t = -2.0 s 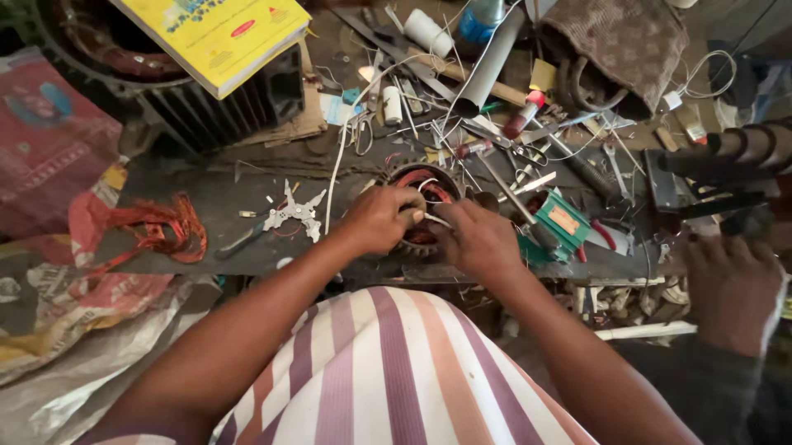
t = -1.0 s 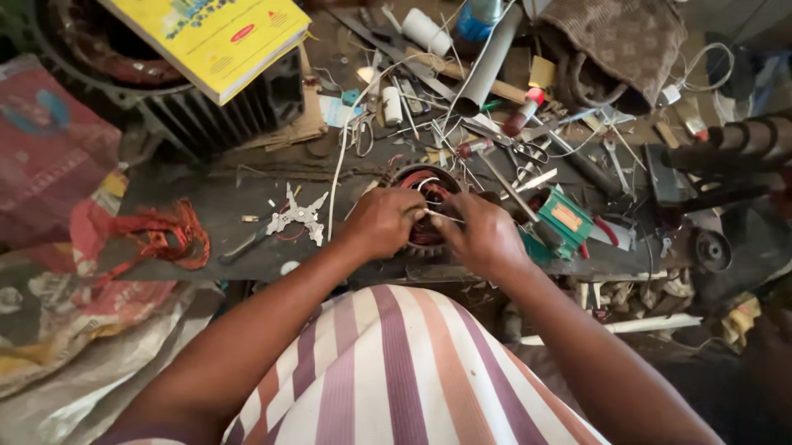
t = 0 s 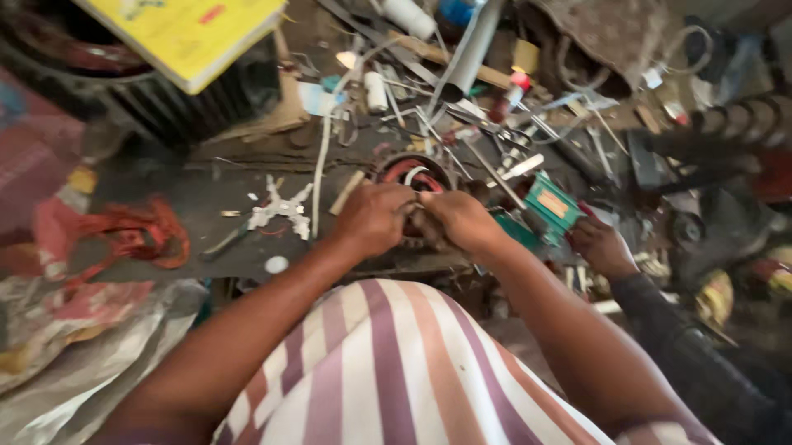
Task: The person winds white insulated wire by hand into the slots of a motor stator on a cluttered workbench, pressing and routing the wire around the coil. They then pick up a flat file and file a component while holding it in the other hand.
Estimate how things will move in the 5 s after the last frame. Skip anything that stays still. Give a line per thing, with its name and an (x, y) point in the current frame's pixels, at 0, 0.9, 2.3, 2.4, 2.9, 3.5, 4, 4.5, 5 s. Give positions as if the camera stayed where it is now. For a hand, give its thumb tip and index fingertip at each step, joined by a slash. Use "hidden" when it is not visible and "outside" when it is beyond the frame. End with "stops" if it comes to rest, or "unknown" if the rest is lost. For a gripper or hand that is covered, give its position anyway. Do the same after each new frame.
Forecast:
short white insulating sleeve: (420, 201) (413, 202) (418, 208) (417, 203) (423, 215) (420, 221) (418, 214) (415, 211) (409, 201)
left hand: (405, 207)/(408, 202) (404, 203)/(405, 201) (408, 201)/(413, 195) (414, 193)/(423, 189) (412, 211)/(410, 209) (417, 227)/(413, 223) (413, 221)/(406, 215) (410, 217)/(406, 215) (407, 206)/(404, 207)
right hand: (424, 192)/(421, 224) (414, 215)/(426, 200) (433, 214)/(433, 214) (430, 217)/(431, 215) (431, 226)/(437, 220) (425, 229)/(431, 229) (424, 221)/(430, 225) (422, 218)/(427, 218) (416, 204)/(413, 212)

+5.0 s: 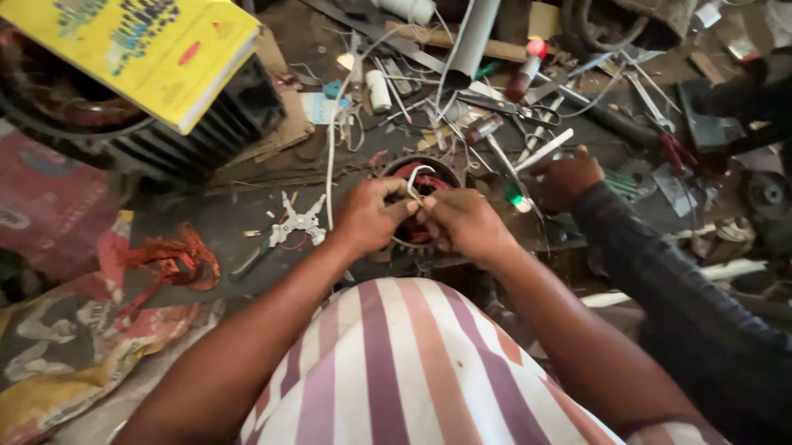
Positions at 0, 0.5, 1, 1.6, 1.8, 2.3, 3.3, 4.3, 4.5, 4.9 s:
short white insulating sleeve: (420, 200) (420, 200) (404, 194) (411, 193) (409, 191) (403, 192) (350, 199) (393, 207) (396, 212) (421, 202)
left hand: (417, 207)/(415, 207) (413, 205)/(413, 206) (400, 199)/(398, 194) (407, 196)/(403, 196) (405, 196)/(401, 195) (399, 192)/(398, 181) (352, 197)/(358, 182) (374, 206)/(373, 200) (372, 210)/(371, 203) (363, 212)/(361, 206)
right hand: (426, 203)/(426, 211) (433, 208)/(435, 209) (410, 196)/(410, 208) (420, 207)/(422, 198) (422, 206)/(418, 197) (413, 199)/(420, 187) (411, 254)/(421, 236) (388, 222)/(394, 202) (387, 219)/(388, 207) (411, 202)/(416, 193)

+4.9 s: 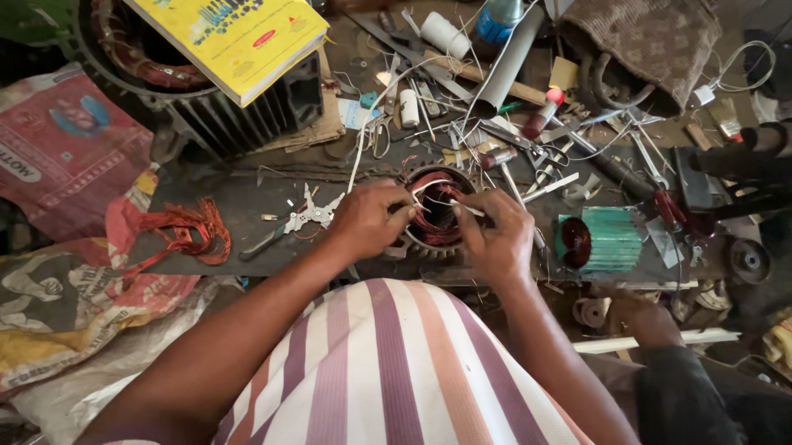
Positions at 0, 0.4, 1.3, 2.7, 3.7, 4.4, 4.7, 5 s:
short white insulating sleeve: (469, 209) (473, 230) (533, 235) (514, 210) (480, 208) (463, 207) (455, 201) (446, 201)
left hand: (413, 213)/(410, 207) (419, 216)/(417, 204) (465, 181)/(462, 173) (445, 188)/(441, 182) (443, 196)/(442, 190) (442, 199)/(440, 195) stops
right hand: (460, 207)/(465, 201) (461, 232)/(464, 227) (526, 227)/(533, 229) (496, 207)/(498, 200) (475, 208)/(477, 201) (459, 204)/(460, 197) (456, 199)/(460, 192) (448, 196)/(449, 202)

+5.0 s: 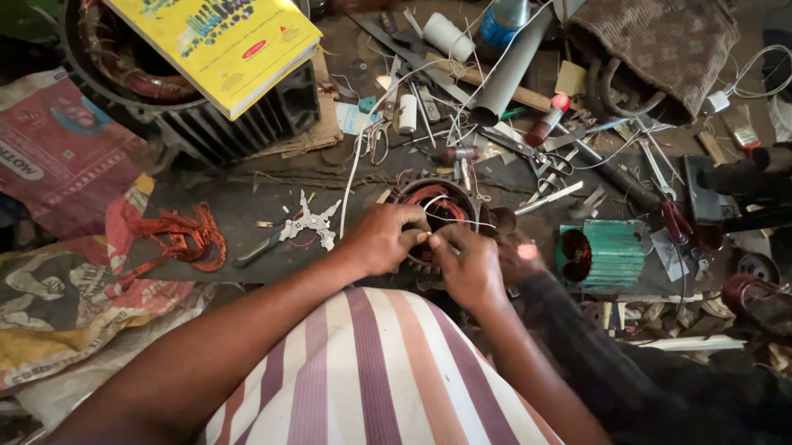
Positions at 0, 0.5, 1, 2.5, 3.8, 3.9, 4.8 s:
short white insulating sleeve: (436, 239) (443, 234) (443, 234) (447, 236) (303, 253) (292, 250) (251, 260)
silver wire stripper with dark handle: (301, 224) (301, 224) (313, 224) (355, 150) stops
left hand: (425, 239)/(424, 232) (382, 193)/(379, 181) (305, 210)/(297, 180) (374, 214)/(364, 218) (233, 242)/(227, 246) (197, 238)/(194, 239) (236, 272)/(240, 266)
right hand: (435, 238)/(438, 241) (473, 243)/(476, 239) (466, 255)/(477, 253) (442, 239)/(461, 230) (300, 237)/(325, 224) (293, 237)/(318, 220) (258, 266)/(255, 254)

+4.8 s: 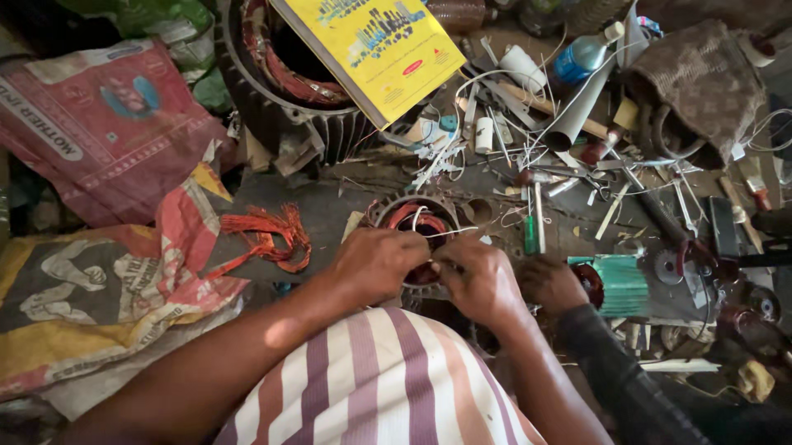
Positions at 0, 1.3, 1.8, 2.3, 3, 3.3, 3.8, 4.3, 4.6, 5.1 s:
short white insulating sleeve: (436, 262) (429, 257) (424, 258) (436, 263) (418, 256) (425, 258) (417, 257) (420, 258) (432, 261) (426, 260)
left hand: (412, 272)/(416, 266) (407, 256)/(412, 253) (400, 261)/(407, 256) (409, 262)/(414, 257) (403, 258)/(411, 254) (413, 260)/(416, 255) (416, 262)/(412, 259) (407, 261)/(418, 255) (418, 263)/(417, 260) (415, 265)/(417, 258)
right hand: (438, 268)/(438, 257) (435, 271)/(450, 256) (429, 255)/(434, 266) (436, 266)/(443, 252) (427, 254)/(425, 274) (432, 257)/(442, 269) (441, 275)/(431, 256) (424, 256)/(427, 272) (444, 248)/(445, 278) (436, 259)/(432, 277)

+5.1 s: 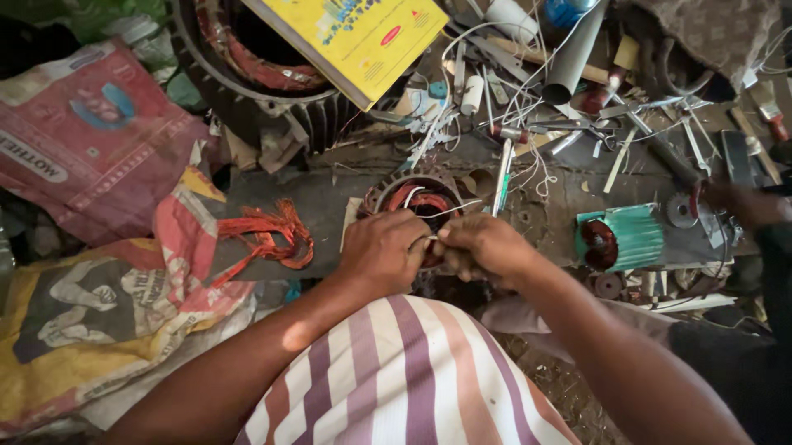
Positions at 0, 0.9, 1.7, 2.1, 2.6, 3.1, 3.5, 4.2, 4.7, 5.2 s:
right hand: (444, 234)/(441, 253) (440, 242)/(441, 231) (443, 242)/(443, 240) (445, 245)/(444, 235) (452, 249)/(443, 238) (437, 242)/(443, 245) (441, 247)/(446, 233) (439, 243)/(446, 253) (445, 247)/(445, 231) (450, 248)/(441, 237)

